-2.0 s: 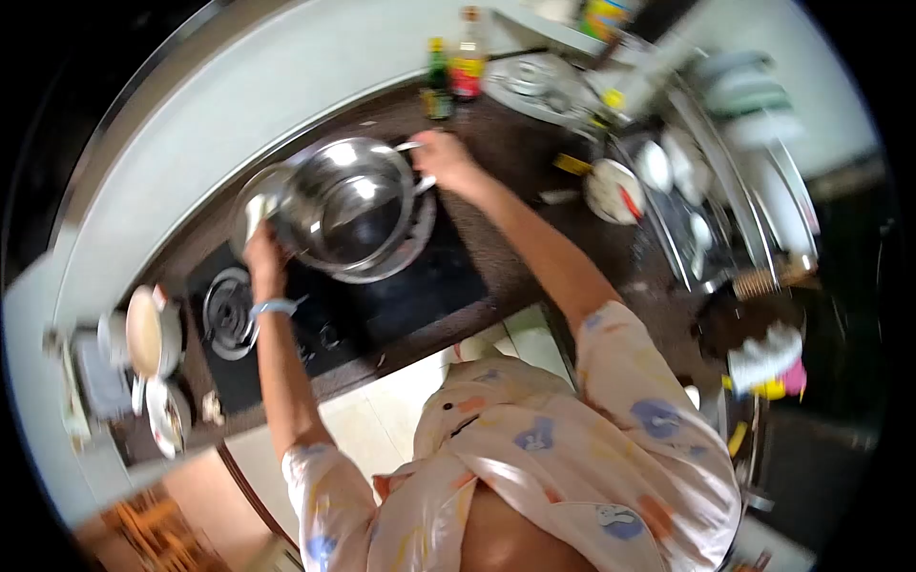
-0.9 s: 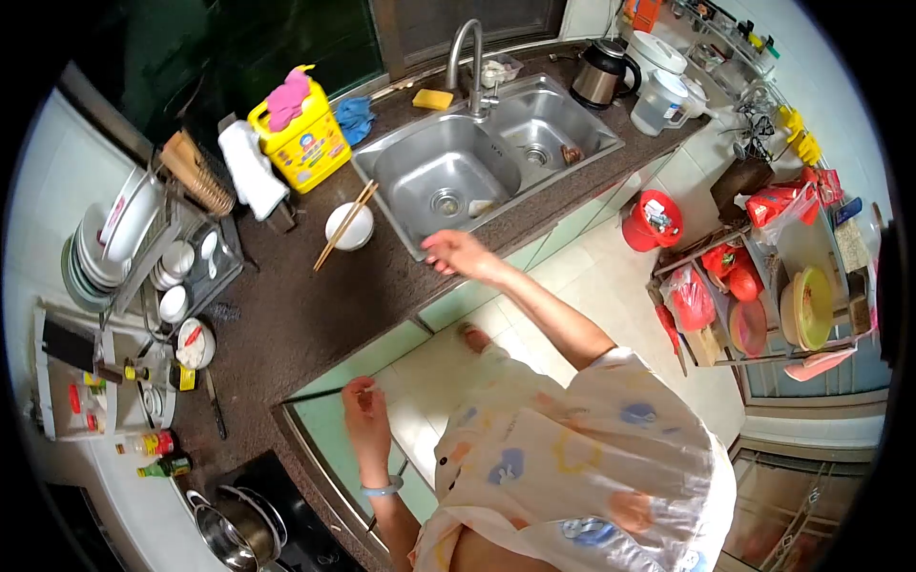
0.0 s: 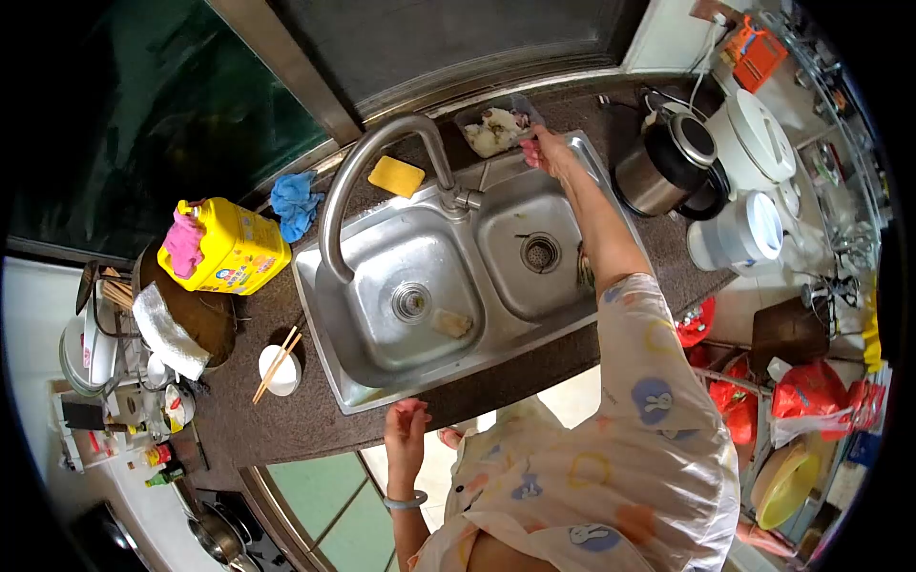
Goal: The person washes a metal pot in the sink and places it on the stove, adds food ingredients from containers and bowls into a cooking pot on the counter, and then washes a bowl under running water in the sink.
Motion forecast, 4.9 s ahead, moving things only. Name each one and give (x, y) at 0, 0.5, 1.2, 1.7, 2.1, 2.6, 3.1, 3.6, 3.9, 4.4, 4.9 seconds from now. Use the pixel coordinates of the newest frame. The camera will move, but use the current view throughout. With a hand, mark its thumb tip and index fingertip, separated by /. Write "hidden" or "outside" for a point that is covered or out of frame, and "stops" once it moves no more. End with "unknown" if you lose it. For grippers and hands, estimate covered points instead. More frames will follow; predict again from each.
clear plastic food container: (498, 129) (504, 130) (511, 242) (345, 560) outside outside outside outside outside outside outside
left hand: (421, 413)/(417, 405) (494, 207)/(477, 179) (453, 254)/(455, 237) outside outside outside outside outside stops
right hand: (532, 125)/(529, 134) (536, 134)/(526, 140) (566, 227)/(549, 218) (340, 552)/(336, 536) outside outside outside outside outside outside outside

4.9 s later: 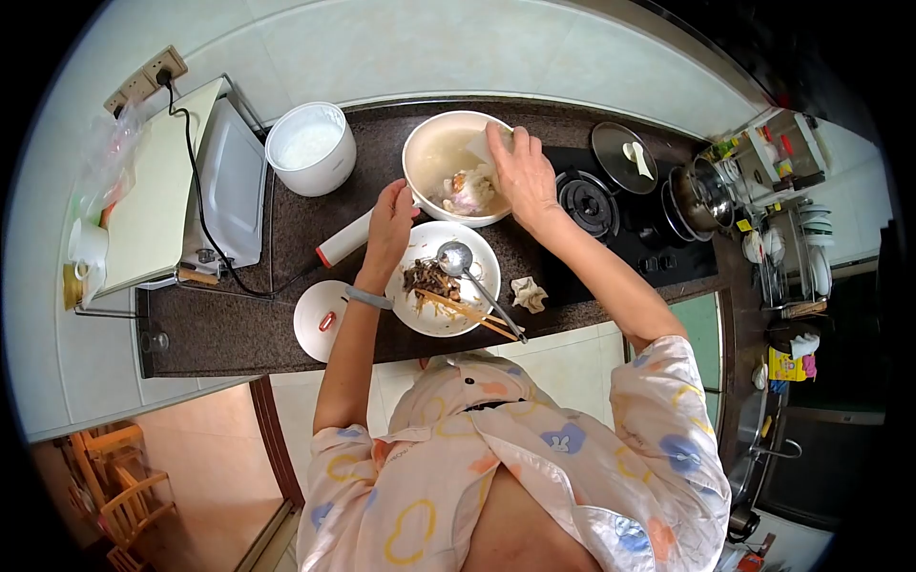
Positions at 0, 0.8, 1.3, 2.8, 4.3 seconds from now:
clear plastic food container: (487, 154) (473, 127) (469, 130) (476, 155) (478, 125)
left hand: (407, 190)/(406, 184) (396, 204)/(398, 196) (388, 211)/(390, 203) (373, 213)/(375, 202) (406, 207)/(405, 193)
right hand: (507, 160)/(496, 125) (500, 124)/(497, 92) (492, 123)/(503, 103) (512, 148)/(498, 148) (519, 124)/(521, 91)

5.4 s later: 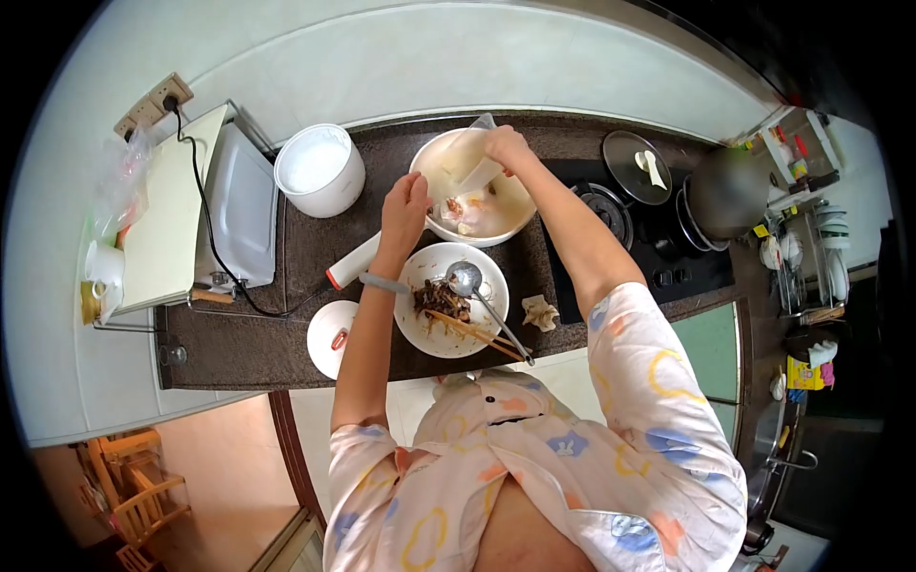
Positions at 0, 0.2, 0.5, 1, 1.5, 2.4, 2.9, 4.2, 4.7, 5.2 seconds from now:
clear plastic food container: (469, 157) (474, 156) (497, 151) (489, 161) (459, 151) (483, 160) (491, 155) (475, 148) (467, 153) (478, 157)
pair of wooden chopsticks: (475, 335) (475, 335) (475, 335) (475, 335) (450, 325) (522, 171) (486, 177) (485, 171) (518, 160) (514, 177)
left hand: (419, 177)/(421, 175) (423, 168)/(421, 171) (450, 156)/(449, 174) (449, 160)/(458, 169) (421, 156)/(433, 162) (441, 168)/(450, 175) (453, 168)/(463, 166) (435, 161)/(441, 163) (432, 162)/(438, 158) (445, 156)/(426, 132)
right hand: (492, 144)/(496, 150) (506, 147)/(503, 159) (532, 150)/(517, 153) (543, 160)/(535, 164) (476, 346)/(478, 332) (548, 206)/(547, 195) (520, 214)/(507, 187) (518, 206)/(506, 180) (545, 188)/(544, 179) (540, 197)/(525, 183)

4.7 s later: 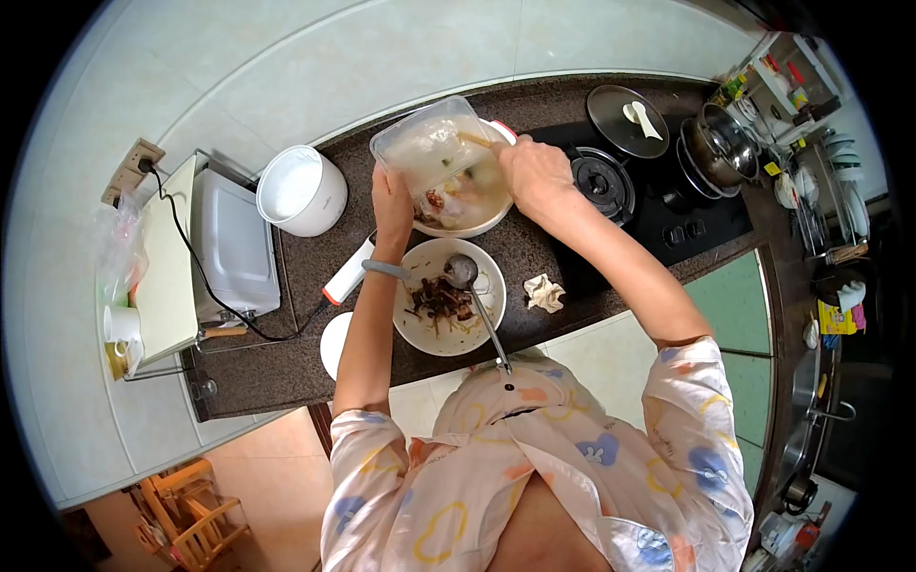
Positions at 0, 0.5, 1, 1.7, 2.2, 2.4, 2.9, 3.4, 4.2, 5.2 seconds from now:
clear plastic food container: (431, 146) (439, 149) (461, 133) (404, 136) (423, 152) (415, 149) (417, 143) (425, 145) (431, 139) (422, 172)
pair of wooden chopsticks: (482, 143) (485, 160) (507, 165) (463, 174) (503, 173) (507, 167) (507, 164) (502, 171) (455, 200) (506, 157)
left hand: (396, 165)/(404, 158) (404, 156)/(382, 136) (414, 149)/(422, 114) (379, 148)/(358, 118) (402, 153)/(389, 121) (385, 156)/(367, 135) (386, 164)/(400, 168) (388, 153)/(376, 134) (397, 167)/(388, 117) (387, 199)/(391, 197)
right hand: (515, 168)/(513, 157) (513, 177)/(496, 165) (544, 184)/(538, 182) (487, 184)/(485, 184) (528, 196)/(528, 187) (537, 194)/(536, 184) (546, 184)/(528, 169) (539, 194)/(535, 188) (493, 200)/(489, 197) (535, 155)/(520, 149)

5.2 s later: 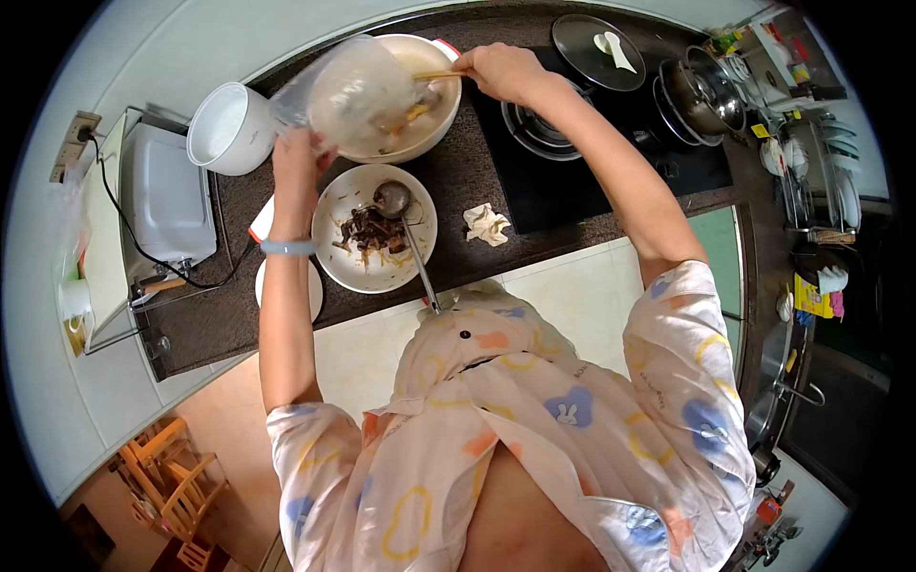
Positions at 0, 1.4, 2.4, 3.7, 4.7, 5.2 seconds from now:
clear plastic food container: (341, 94) (552, 191) stops
pair of wooden chopsticks: (441, 74) (436, 98) (436, 98) (436, 98) (405, 90) (409, 82)
metal ladle: (405, 225) (405, 225) (392, 216) (342, 158) (364, 115) (361, 113)
left hand: (302, 126)/(309, 124) (399, 242)/(392, 235) (340, 256)/(337, 258) (348, 167)/(365, 182) (336, 122)/(329, 132) (334, 118)/(326, 111)
right hand: (474, 71)/(458, 65) (448, 177)/(453, 177) (443, 262)/(421, 225) (395, 166)/(395, 141) (461, 91)/(457, 87) (463, 76)/(458, 72)

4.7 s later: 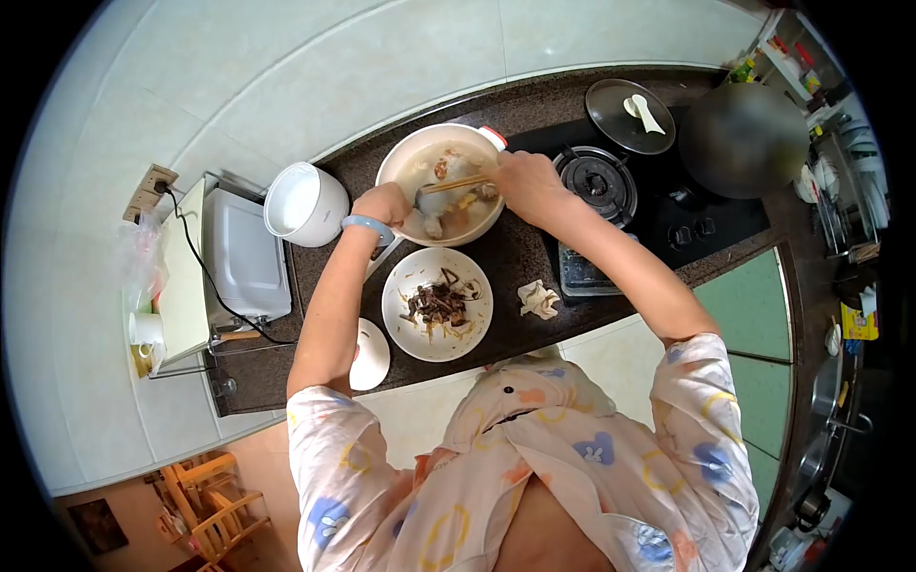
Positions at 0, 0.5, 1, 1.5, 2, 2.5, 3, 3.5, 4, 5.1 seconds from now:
pair of wooden chopsticks: (458, 183) (461, 175) (469, 172) (457, 170) (463, 184) (452, 179) (465, 198) (466, 187) (469, 201) (434, 189)
metal ladle: (425, 202) (422, 201) (420, 192) (419, 192) (413, 198) (415, 198) (420, 201) (419, 196) (423, 202) (399, 198)
left hand: (400, 208)/(395, 217) (398, 206)/(391, 199) (393, 201)/(389, 196) (397, 201)/(390, 198) (390, 206)/(386, 204) (392, 209)/(390, 208) (400, 209)/(397, 206) (399, 204)/(398, 201) (400, 205)/(399, 205) (400, 222)/(394, 225)
right hand: (505, 183)/(502, 179) (507, 168)/(502, 164) (520, 162)/(502, 158) (505, 161)/(496, 157) (512, 173)/(500, 168) (509, 174)/(489, 167) (505, 190)/(499, 184) (508, 191)/(508, 189) (512, 198)/(503, 192) (486, 225)/(473, 204)

